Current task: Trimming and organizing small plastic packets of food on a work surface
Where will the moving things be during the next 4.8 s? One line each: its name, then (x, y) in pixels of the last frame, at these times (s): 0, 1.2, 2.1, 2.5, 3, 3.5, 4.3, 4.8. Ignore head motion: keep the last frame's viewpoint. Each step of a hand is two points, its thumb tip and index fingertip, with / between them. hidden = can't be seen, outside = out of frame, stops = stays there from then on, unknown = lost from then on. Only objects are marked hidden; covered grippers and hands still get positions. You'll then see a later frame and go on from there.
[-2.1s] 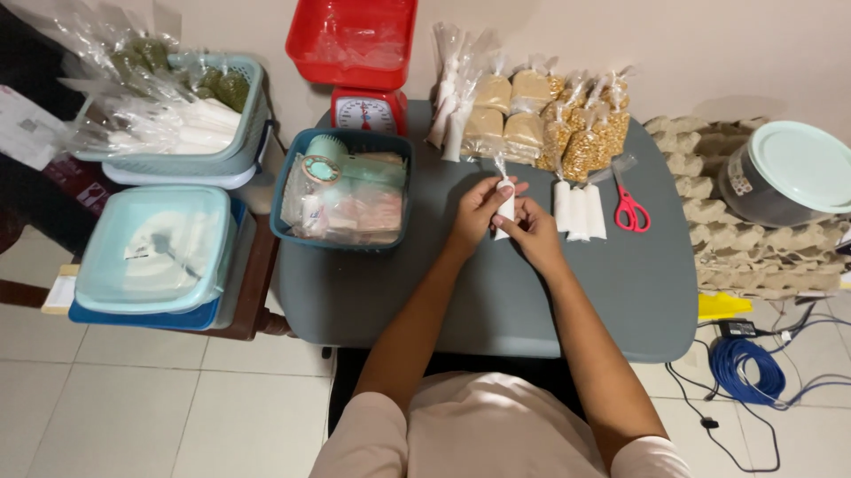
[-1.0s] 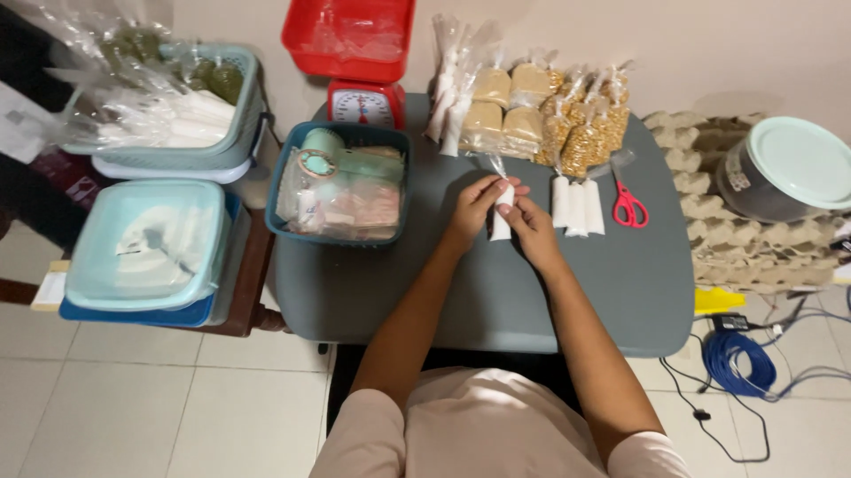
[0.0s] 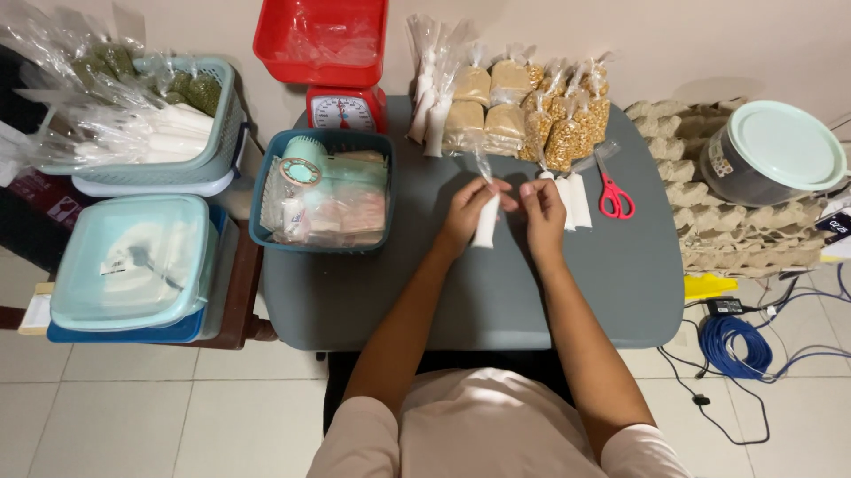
small plastic packet of white powder: (487, 219) (501, 227) (501, 205) stops
left hand: (497, 186)/(508, 185) (509, 199)/(516, 196) (493, 179)/(499, 177) (494, 177)/(504, 177) (494, 173)/(506, 172) (497, 181)/(500, 171) stops
right hand: (530, 185)/(525, 188) (528, 185)/(519, 184) (500, 205)/(502, 192) (491, 206)/(496, 191) (495, 207)/(501, 192) stops

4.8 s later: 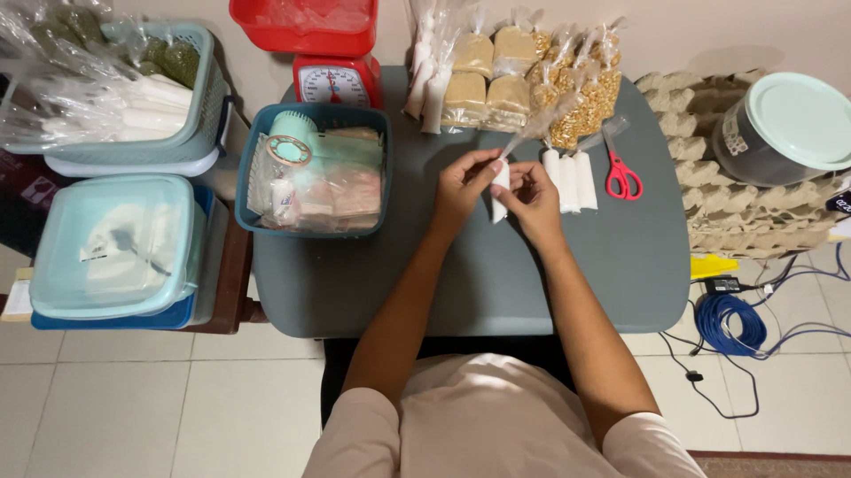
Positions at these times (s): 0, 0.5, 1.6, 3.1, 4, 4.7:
small plastic packet of white powder: (500, 191) (499, 221) (517, 224) (493, 189) (509, 218) (503, 218)
left hand: (500, 163)/(501, 151) (523, 183)/(523, 182) (524, 189)/(524, 186) (502, 164)/(486, 150) (524, 188)/(535, 180) (513, 183)/(524, 173)
right hand: (492, 189)/(506, 170) (532, 163)/(519, 182) (537, 157)/(517, 161) (522, 171)/(528, 157) (540, 119)/(516, 139) (622, 173)/(640, 169)

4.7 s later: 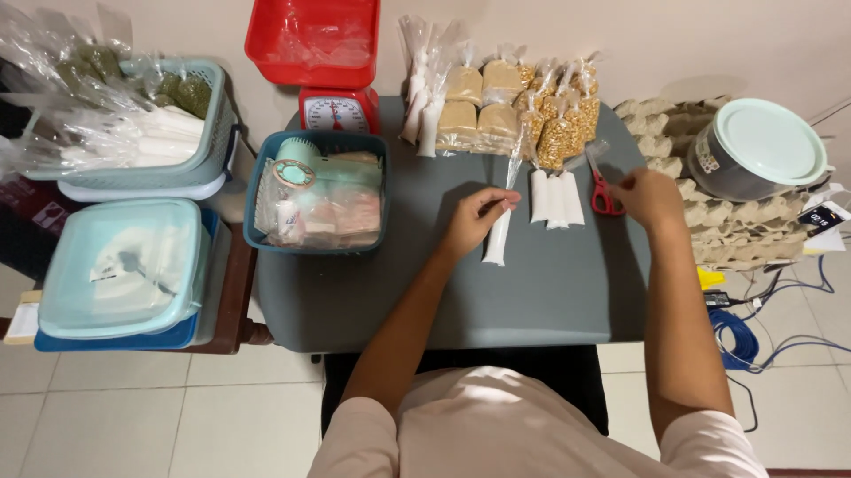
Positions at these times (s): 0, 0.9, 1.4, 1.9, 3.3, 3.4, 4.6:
red-handled scissors: (601, 190) (598, 183) (539, 173) (527, 166) (610, 186) (598, 191) (595, 200)
left hand: (507, 202)/(516, 193) (485, 178)/(492, 159) (485, 150)/(502, 146) (491, 149)/(510, 151) (374, 27)/(383, 3) (328, 10)/(338, 1) (372, 37)/(335, 1)
right hand: (609, 192)/(625, 188) (609, 201)/(609, 198) (550, 188)/(550, 172) (541, 178)/(539, 165) (614, 196)/(618, 187) (605, 204)/(608, 194) (509, 209)/(513, 200)

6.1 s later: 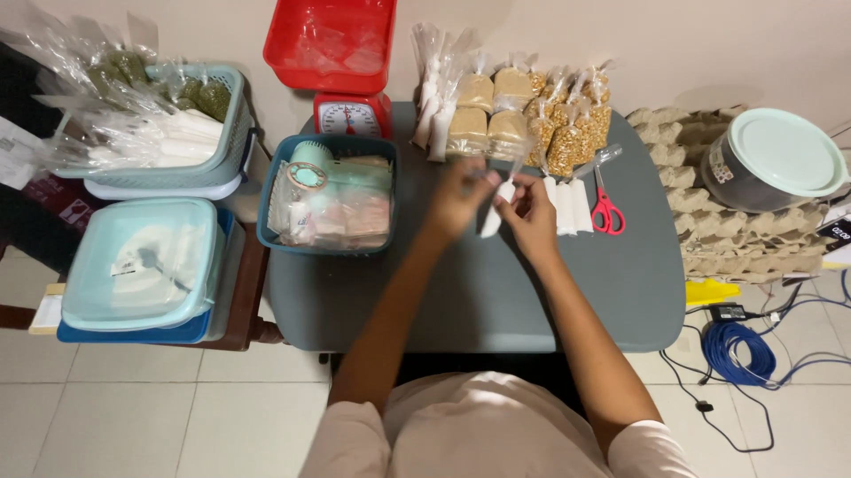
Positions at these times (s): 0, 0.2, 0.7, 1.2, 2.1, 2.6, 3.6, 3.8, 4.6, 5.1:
small plastic packet of white powder: (497, 210) (496, 209) (486, 199) (488, 200) (488, 194) (480, 189) (181, 81) (194, 95) (207, 109) (198, 104)
left hand: (500, 173)/(485, 160) (510, 197)/(504, 187) (491, 181)/(483, 180) (487, 184)/(491, 167) (500, 192)/(500, 176) (493, 188)/(479, 172) (188, 69)/(163, 58) (193, 80)/(172, 71) (202, 101)/(176, 103) (126, 62)/(91, 66)
right hand: (497, 199)/(512, 179) (497, 202)/(518, 176) (478, 218)/(487, 210) (479, 215)/(484, 201) (487, 209)/(490, 206) (499, 206)/(484, 211) (475, 220)/(475, 212) stops

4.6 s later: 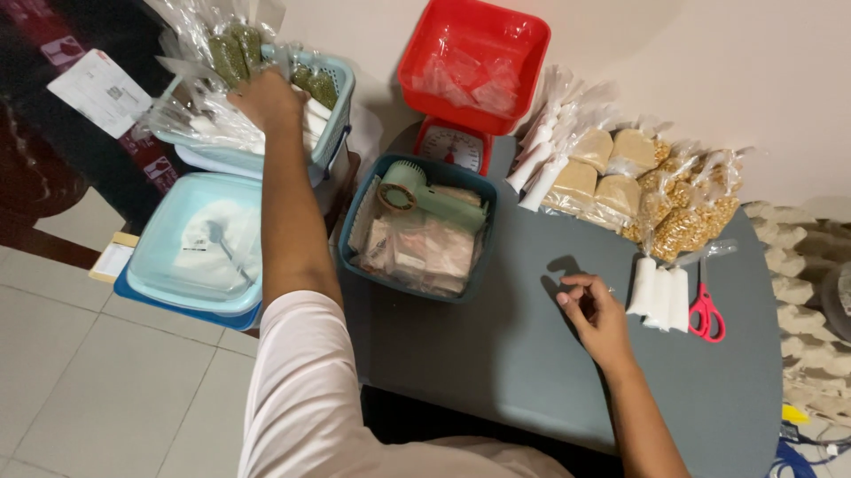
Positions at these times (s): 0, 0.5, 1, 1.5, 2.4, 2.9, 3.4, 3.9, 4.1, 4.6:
small plastic packet of white powder: (642, 285) (642, 285) (642, 285) (644, 276) (585, 326) (597, 328) (608, 331) (593, 296) (586, 275) (590, 271)
left hand: (307, 95)/(282, 91) (251, 46)/(218, 44) (454, 136)/(448, 130) (633, 270)/(632, 253) (627, 301)/(633, 291) (649, 302)/(642, 318) (663, 308)/(641, 323) (621, 277)/(625, 266) (591, 248)/(596, 240) (615, 267)/(613, 253)
right hand: (561, 297)/(564, 284) (565, 297)/(567, 286) (568, 295)/(576, 300) (651, 289)/(664, 282) (625, 276)/(614, 273) (663, 274)/(639, 268) (676, 274)/(650, 268) (643, 268)/(608, 258) (600, 286)/(580, 276) (580, 292)/(591, 277)

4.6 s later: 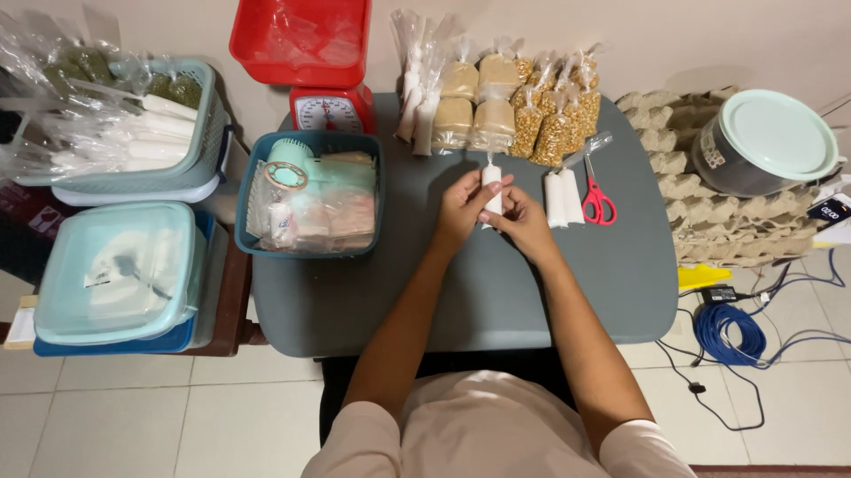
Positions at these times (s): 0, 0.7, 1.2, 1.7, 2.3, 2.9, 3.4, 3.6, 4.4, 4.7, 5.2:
small plastic packet of white powder: (491, 195) (485, 200) (486, 190) (482, 190) (475, 202) (501, 239) (503, 245) (503, 246) (503, 236) stops
left hand: (502, 182)/(500, 171) (490, 172)/(496, 167) (493, 182)/(495, 165) (492, 182)/(491, 164) (474, 170)/(486, 168) (518, 204)/(525, 213) (524, 215)/(529, 218) (526, 217)/(531, 223) (520, 203)/(530, 205) (520, 202)/(531, 207) (511, 203)/(514, 191)
right hand: (482, 215)/(490, 199) (476, 209)/(475, 207) (474, 218)/(476, 199) (482, 208)/(475, 198) (468, 225)/(468, 211) (521, 184)/(498, 184) (538, 177)/(513, 178) (541, 176)/(514, 178) (543, 124)/(513, 141) (548, 111)/(532, 140) (518, 113)/(511, 151)

